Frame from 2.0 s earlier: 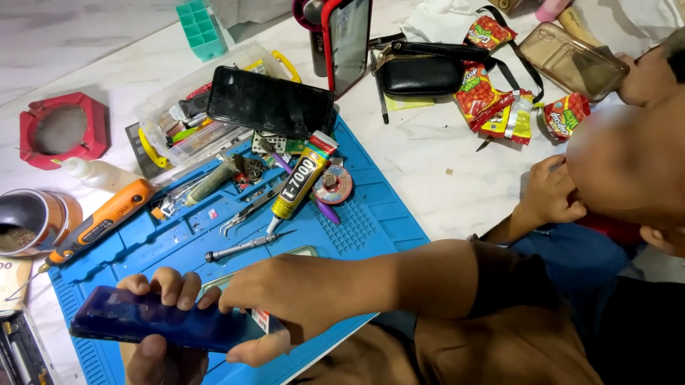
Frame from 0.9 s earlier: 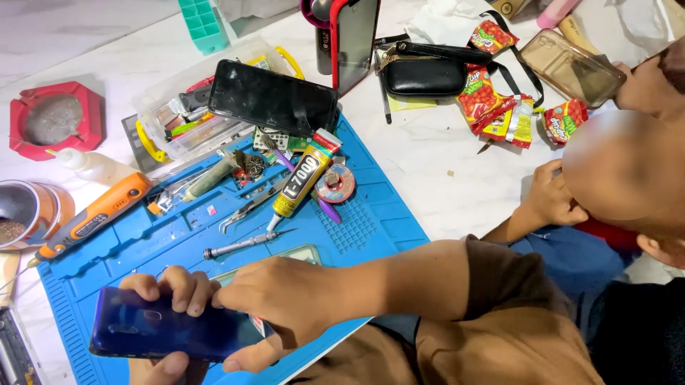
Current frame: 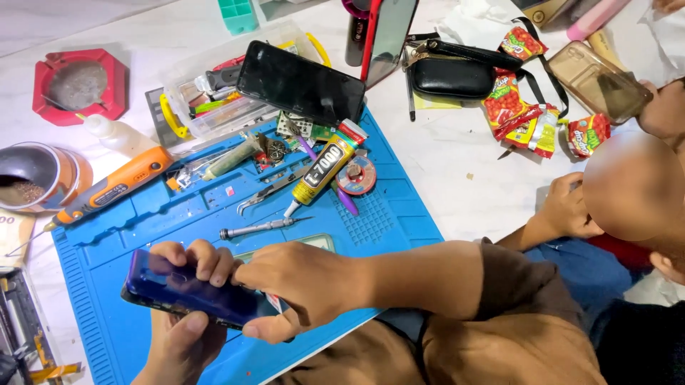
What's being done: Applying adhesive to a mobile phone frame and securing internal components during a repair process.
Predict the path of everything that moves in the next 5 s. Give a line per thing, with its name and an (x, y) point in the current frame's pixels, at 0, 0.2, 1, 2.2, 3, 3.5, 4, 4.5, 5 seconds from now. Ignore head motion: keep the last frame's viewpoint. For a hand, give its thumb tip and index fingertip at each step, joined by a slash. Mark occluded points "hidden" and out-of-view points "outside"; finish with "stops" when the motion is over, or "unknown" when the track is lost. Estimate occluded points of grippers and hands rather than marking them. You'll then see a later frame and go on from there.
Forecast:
blue smartphone: (203, 292) (198, 292) (189, 270) (189, 261) (177, 258) (184, 260) (189, 257) stops
flat metal Kaisi opening tool: (275, 303) (271, 300) (265, 281) (268, 273) (270, 272) (366, 176) (450, 36) hidden hidden
left hand: (198, 315)/(182, 266) (191, 316)/(175, 268) (220, 302)/(165, 215) (221, 293)/(186, 220) (210, 281)/(178, 223) (209, 275)/(179, 221) (211, 271)/(177, 217) stops
right hand: (251, 331)/(269, 295) (245, 329)/(256, 295) (237, 298)/(215, 275) (236, 306)/(219, 256) (238, 304)/(219, 257) (350, 147)/(311, 140) (426, 34)/(431, 7) (385, 56)/(400, 12) (393, 59)/(398, 26)

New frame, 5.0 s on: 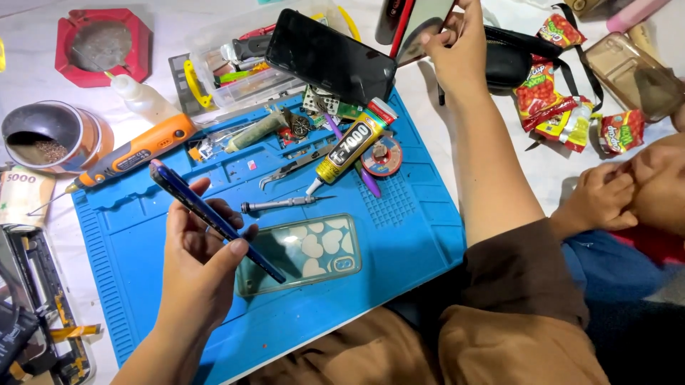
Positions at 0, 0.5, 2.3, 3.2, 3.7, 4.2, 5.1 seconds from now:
blue smartphone: (217, 221) (213, 220) (215, 225) (176, 223) (184, 236) (188, 242) (203, 246)
flat metal Kaisi opening tool: hidden hidden hidden (326, 232) (295, 257) (310, 258) (340, 260)
left hand: (244, 241)/(207, 183) (239, 239)/(203, 181) (145, 237)/(171, 203) (185, 219)/(179, 219) (175, 235)/(185, 221) (185, 238)/(183, 224) (198, 248)/(207, 231)
right hand: (430, 39)/(441, 2) (499, 1)/(509, 3) (322, 240)/(284, 236) (270, 241)/(274, 230) (278, 261)/(276, 253) (282, 247)/(280, 245) (284, 239)/(285, 239)

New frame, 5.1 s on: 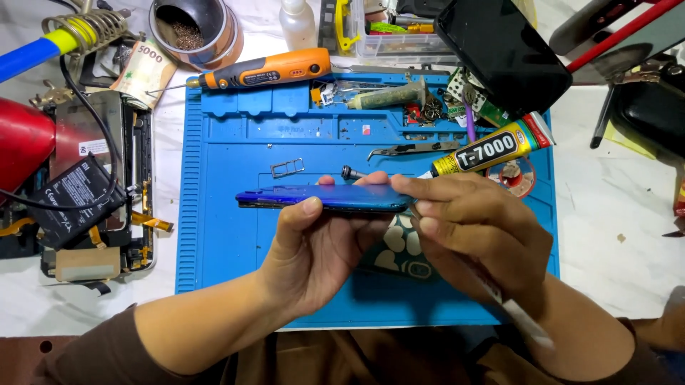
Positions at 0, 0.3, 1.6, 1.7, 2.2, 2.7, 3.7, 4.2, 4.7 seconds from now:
blue smartphone: (324, 199) (320, 196) (317, 180) (330, 184) (332, 179) (329, 180) (328, 186) (327, 188) (335, 186)
flat metal Kaisi opening tool: (487, 283) (503, 266) (562, 283) (541, 270) (427, 267) (399, 260) (390, 269) (391, 273) (417, 274)
left hand: (318, 199)/(333, 185) (318, 193)/(327, 185) (348, 199)/(307, 144) (361, 205)/(317, 143) (369, 216)/(331, 147) (360, 226)/(338, 147) (352, 239)/(339, 155) (347, 242)/(339, 159) (353, 241)/(339, 154)
right hand: (418, 230)/(425, 232) (421, 219)/(426, 226) (475, 223)/(452, 230) (462, 215)/(431, 226) (381, 241)/(374, 223) (379, 247)/(362, 196) (371, 254)/(359, 195) (371, 253)/(360, 198) (385, 259)/(373, 204)

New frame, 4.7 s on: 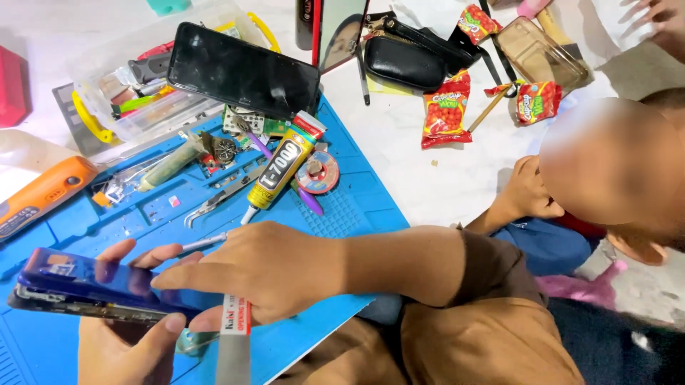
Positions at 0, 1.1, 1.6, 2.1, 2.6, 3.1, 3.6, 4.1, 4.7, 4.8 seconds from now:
blue smartphone: (116, 291) outside outside outside outside outside outside outside outside outside
flat metal Kaisi opening tool: (236, 321) hidden hidden (244, 248) stops
long silver tweezers: (150, 141) (150, 141) (150, 141) (150, 141) (150, 141) (150, 141) (150, 141) (131, 145) (101, 153) (101, 182)
left hand: (178, 323)/(133, 247) (54, 320)/(6, 250) (44, 322)/outside (63, 320)/outside (18, 310)/outside outside outside outside (16, 295)/outside (18, 295)/outside
right hand: (199, 327)/(163, 285) (233, 197)/(218, 188) (220, 199)/(197, 188) (252, 128)/(245, 126) (224, 208)/(210, 204) (226, 210)/(217, 196) (192, 208)/(180, 195) (144, 156)/(142, 151) (114, 142)/(103, 142) (97, 162)/(91, 160)

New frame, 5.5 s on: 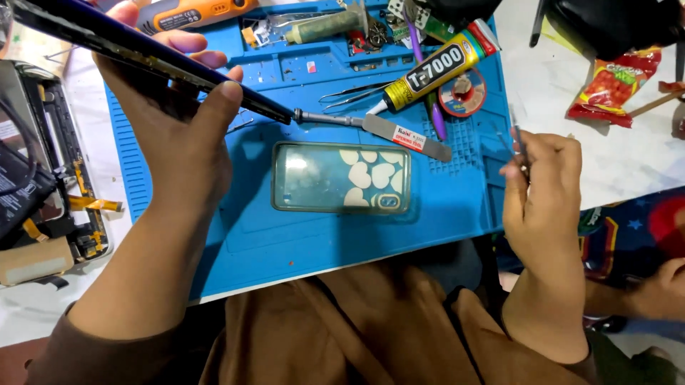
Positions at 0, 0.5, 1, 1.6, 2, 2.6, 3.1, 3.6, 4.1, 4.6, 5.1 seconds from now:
blue smartphone: (150, 53) (197, 71) (182, 72) (150, 73) (156, 69) (135, 56) (138, 49) (159, 50) (154, 53) (163, 59) (180, 62)
clear phone case with white hearts: (341, 178) (341, 178) (341, 178) (373, 159) (407, 167) (291, 237) (292, 232) stops
long silver tweezers: (517, 144) (543, 198) (475, 266) (441, 237) (476, 261) (349, 295) (462, 242) (482, 227) (464, 199) (444, 188) (442, 191)
left hand: (231, 84)/(133, 18) (227, 78)/(126, 39) (154, 62)/(109, 50) (130, 62)/(64, 44) (137, 60)/(66, 42) (145, 54)/(57, 15) (158, 54)/outside (168, 56)/(86, 2) (177, 59)/(111, 18) (187, 64)/(133, 26) (211, 70)/(151, 30)
right hand: (513, 163)/(512, 134) (547, 194)/(569, 189) (455, 236)/(448, 221) (411, 200)/(417, 201) (440, 220)/(448, 217) (335, 264)/(335, 263) (457, 236)/(427, 216) (427, 200)/(444, 196) (403, 180)/(416, 178) (397, 196)/(397, 192) (391, 177)/(399, 171)

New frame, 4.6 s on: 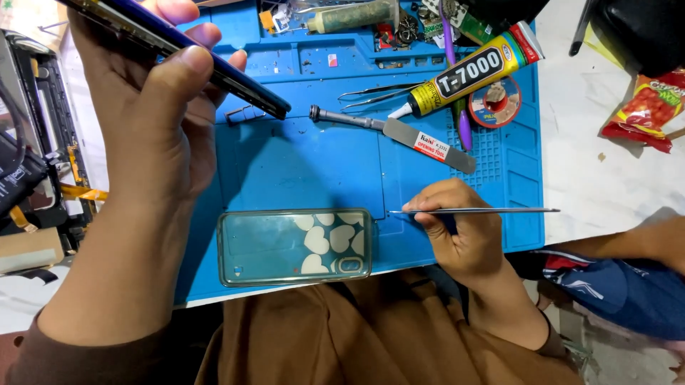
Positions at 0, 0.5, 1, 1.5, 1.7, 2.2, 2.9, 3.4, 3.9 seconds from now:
blue smartphone: (177, 48) (196, 51) (225, 62) (163, 36) (188, 59) (208, 88) (224, 84) (220, 84) (223, 57)
long silver tweezers: (474, 211) (475, 217) (456, 246) (411, 252) (423, 244) (431, 245) (479, 293) (413, 190) (379, 156)
left hand: (204, 55)/(145, 7) (229, 63)/(165, 12) (237, 65)/(170, 19) (220, 66)/outside (213, 64)/outside (185, 71)/(183, 39) (212, 67)/(201, 43) (213, 72)/(202, 39) (246, 65)/(177, 24)
right hand: (420, 213)/(419, 208) (417, 194)/(426, 188) (383, 230)/(390, 220) (375, 240)/(380, 226) (388, 222)/(401, 213) (427, 216)/(431, 216) (485, 258)/(457, 247) (414, 223)/(406, 180) (327, 191)/(325, 173)

